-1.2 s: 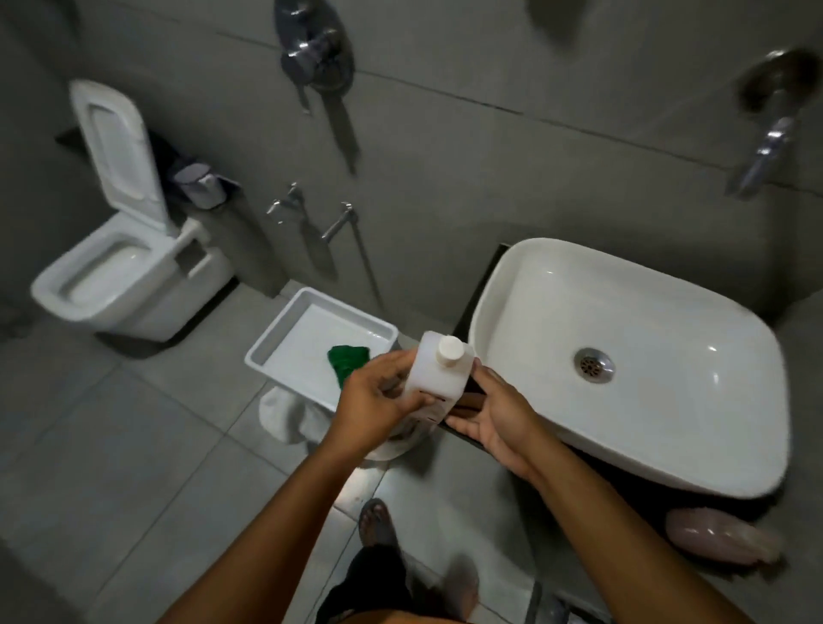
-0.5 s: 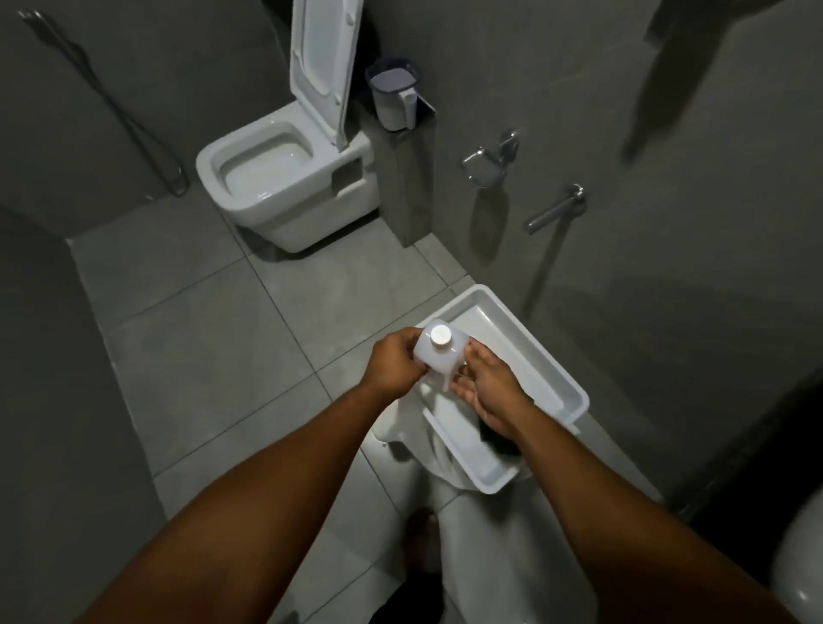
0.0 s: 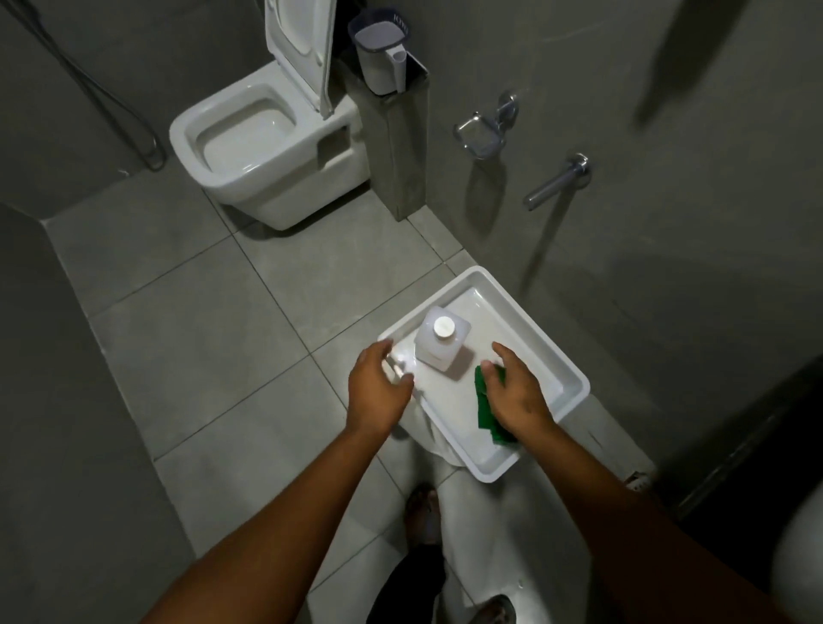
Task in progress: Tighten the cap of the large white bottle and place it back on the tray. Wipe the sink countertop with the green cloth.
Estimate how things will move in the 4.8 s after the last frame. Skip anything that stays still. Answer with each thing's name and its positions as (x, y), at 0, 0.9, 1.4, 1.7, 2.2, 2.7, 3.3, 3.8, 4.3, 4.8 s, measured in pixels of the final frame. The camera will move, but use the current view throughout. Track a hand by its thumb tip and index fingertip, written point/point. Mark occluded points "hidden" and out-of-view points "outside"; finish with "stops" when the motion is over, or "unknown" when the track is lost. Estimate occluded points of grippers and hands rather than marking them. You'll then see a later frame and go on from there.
green cloth: (492, 404) (496, 380) (675, 616) outside outside outside outside (718, 597) outside outside
left hand: (411, 379)/(393, 347) (456, 436)/(444, 389) (640, 535)/(629, 438) outside outside outside outside outside outside outside
right hand: (486, 359)/(494, 346) (488, 393)/(500, 368) outside/(675, 578) outside outside outside outside (677, 581)/(702, 568) (654, 613)/(683, 585) outside

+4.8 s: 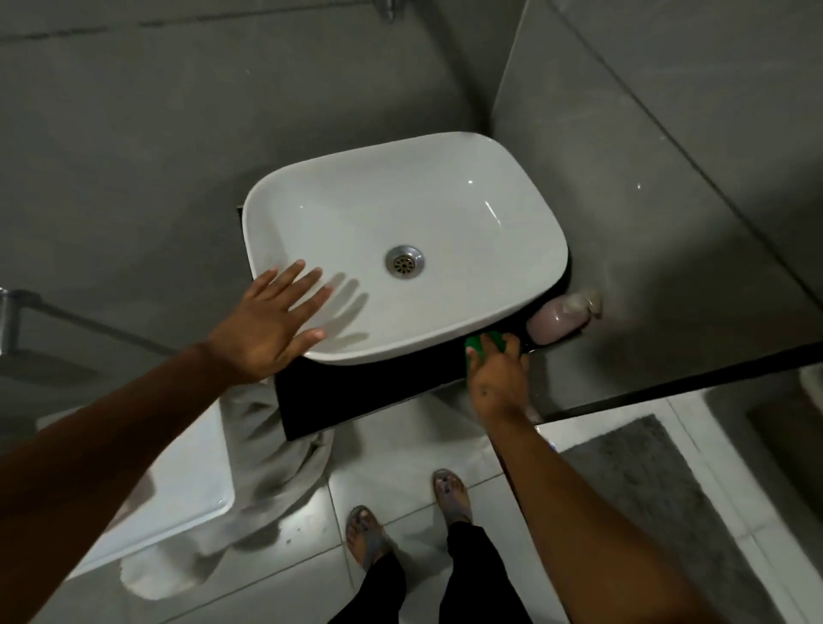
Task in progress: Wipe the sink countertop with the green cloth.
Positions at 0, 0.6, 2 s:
green cloth: (485, 345) (428, 374) (235, 438)
left hand: (325, 329)/(324, 290) (332, 322)/(325, 287) (185, 503)/(146, 487)
right hand: (474, 350)/(482, 338) (420, 388)/(427, 367) (220, 449)/(222, 424)

